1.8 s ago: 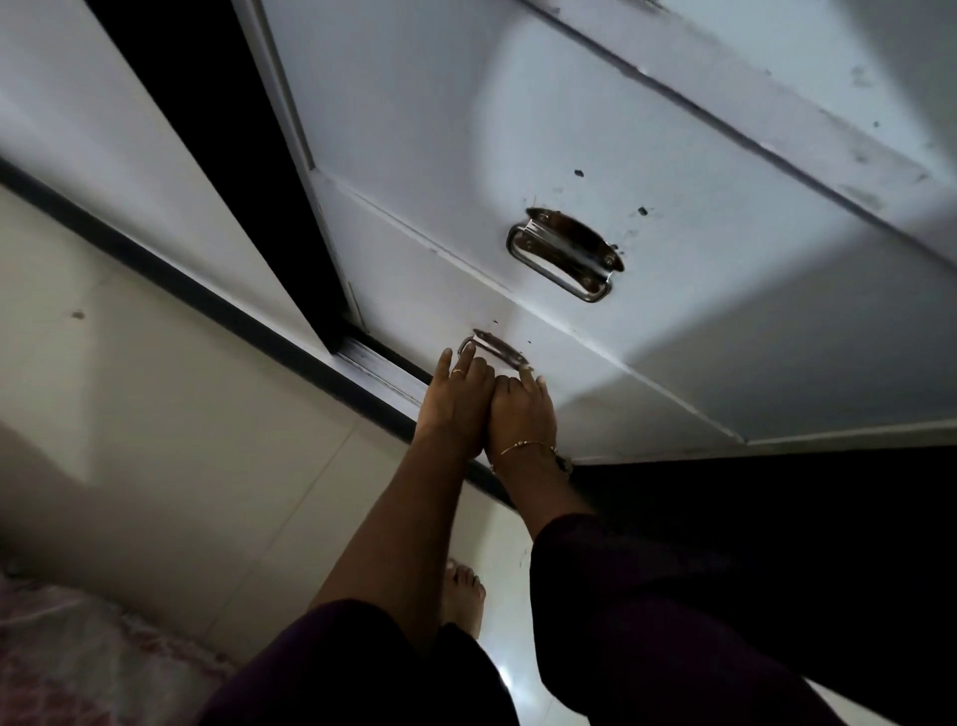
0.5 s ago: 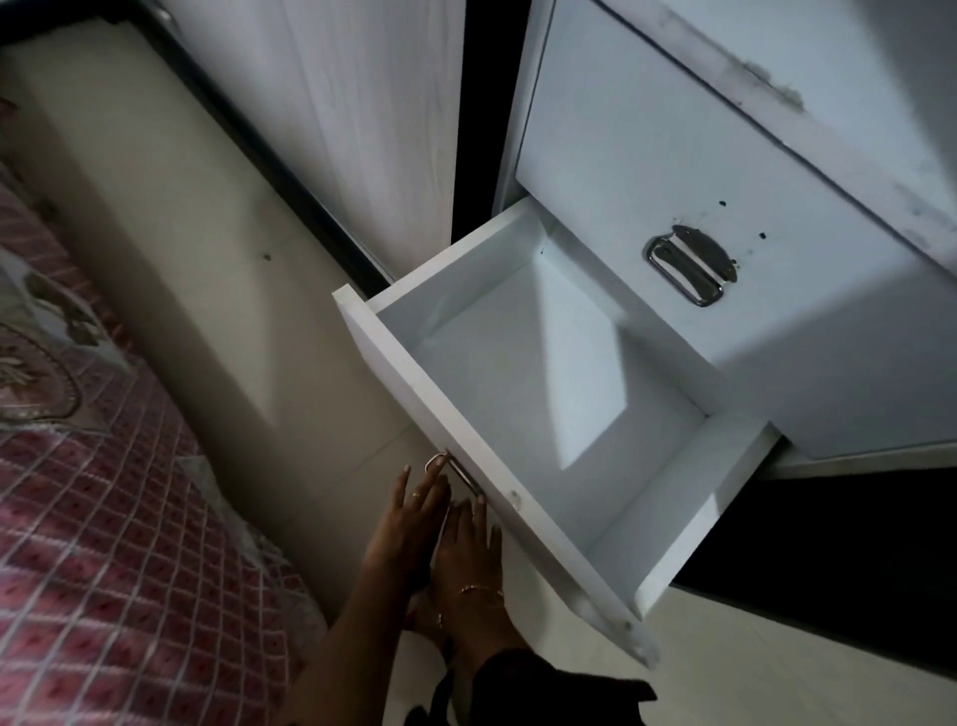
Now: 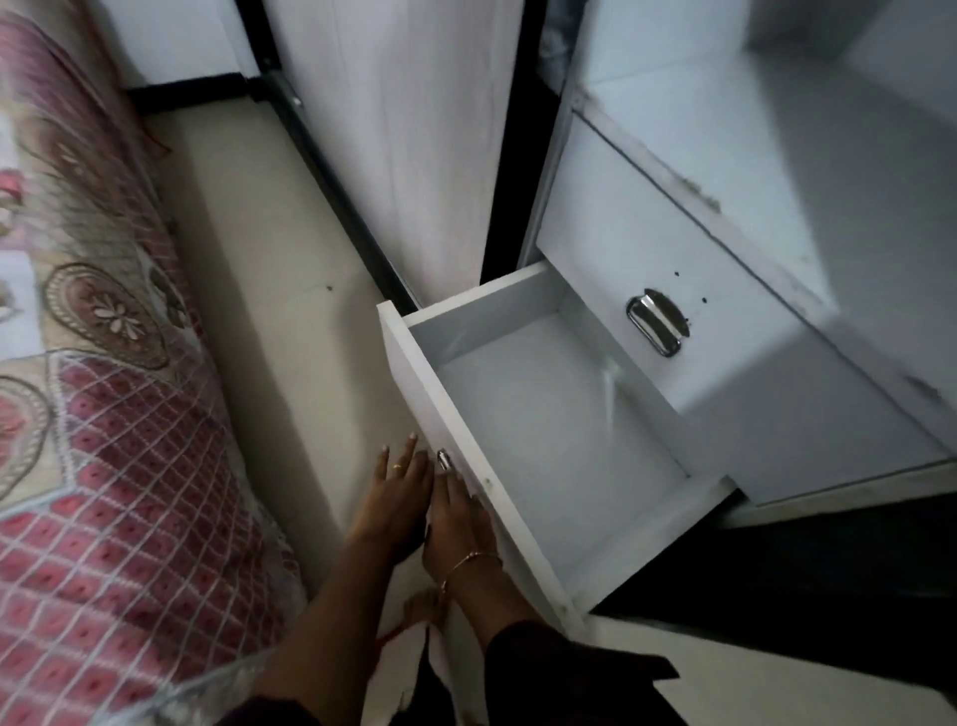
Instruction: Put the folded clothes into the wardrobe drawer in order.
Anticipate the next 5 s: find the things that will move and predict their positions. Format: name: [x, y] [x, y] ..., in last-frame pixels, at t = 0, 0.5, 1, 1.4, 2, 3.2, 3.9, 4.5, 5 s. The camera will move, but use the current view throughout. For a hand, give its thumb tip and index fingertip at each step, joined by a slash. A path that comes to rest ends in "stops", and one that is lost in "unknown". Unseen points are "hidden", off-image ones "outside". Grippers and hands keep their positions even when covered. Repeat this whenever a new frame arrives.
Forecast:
folded clothes stack with plaid shirt: hidden outside outside outside outside outside [546, 440] [541, 378] [552, 366]
left hand: [394, 566]/[408, 503] [161, 560]/[150, 480] outside outside outside outside [513, 413]/[493, 401] [506, 349]/[501, 355] [535, 363]/[520, 363]
right hand: [431, 538]/[430, 481] [253, 563]/[234, 501] outside outside outside outside [627, 431]/[621, 441] [585, 369]/[590, 369] unknown

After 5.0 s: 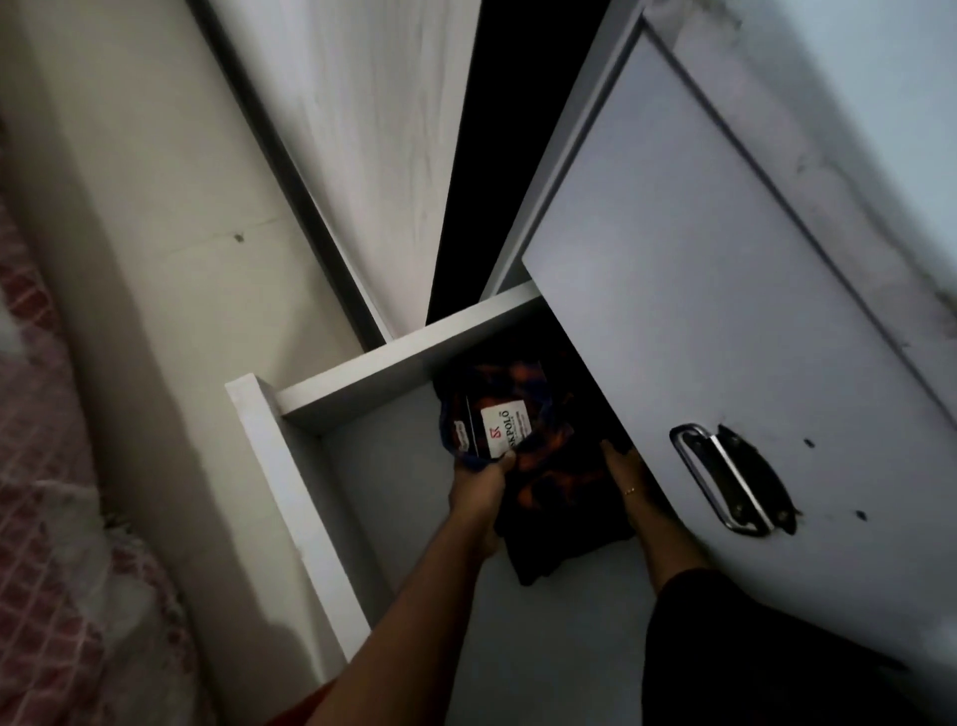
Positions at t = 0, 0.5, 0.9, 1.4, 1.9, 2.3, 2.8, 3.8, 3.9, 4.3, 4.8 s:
folded clothes stack with plaid shirt: [535, 457] [539, 444] [566, 449] stops
folded red and black clothes stack: outside outside outside outside outside outside outside outside outside [433, 581] [491, 518]
left hand: [512, 454]/[491, 439] [533, 460]/[498, 449] [517, 510]/[483, 453] outside outside outside outside unknown

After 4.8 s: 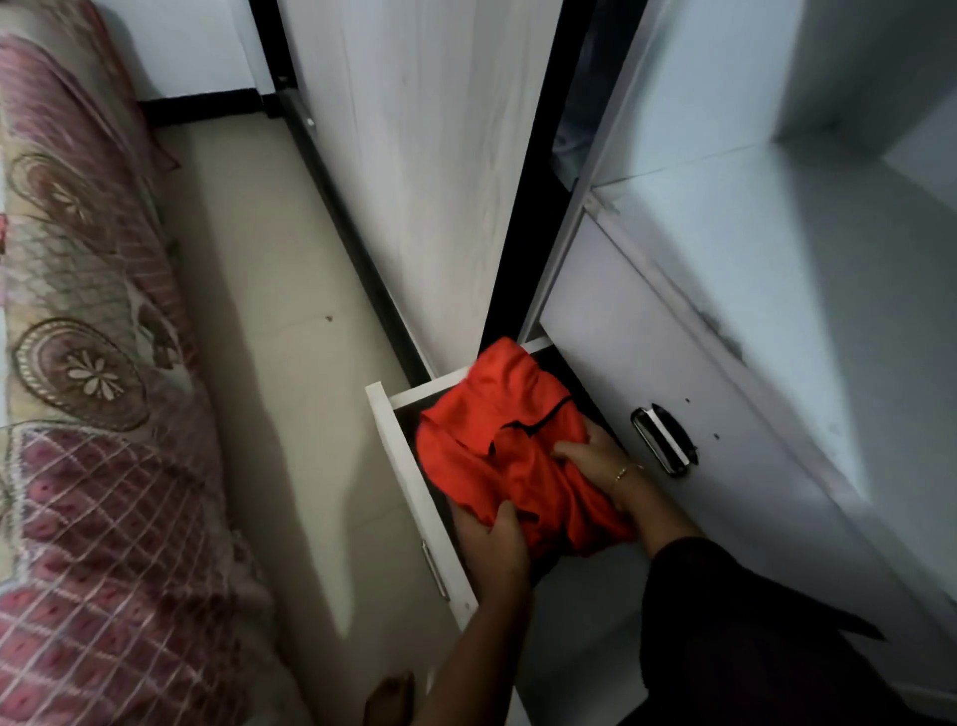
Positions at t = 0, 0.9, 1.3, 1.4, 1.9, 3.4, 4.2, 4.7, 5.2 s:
white lower wardrobe drawer: [531, 576] [531, 576] [531, 576] [531, 576] [531, 576] hidden hidden [589, 488] [600, 498]
folded red and black clothes stack: [516, 452] [482, 513] [480, 513] [481, 512] [488, 518] [504, 515] [504, 515] hidden hidden
left hand: [514, 500]/[468, 466] [511, 554]/[470, 557] [489, 515]/[467, 477] [487, 520]/[466, 479] [475, 522]/[451, 487] unknown
right hand: [558, 452]/[548, 421] [520, 521]/[530, 474] [490, 524]/[487, 493] [488, 531]/[497, 484] [479, 500]/[477, 437] unknown

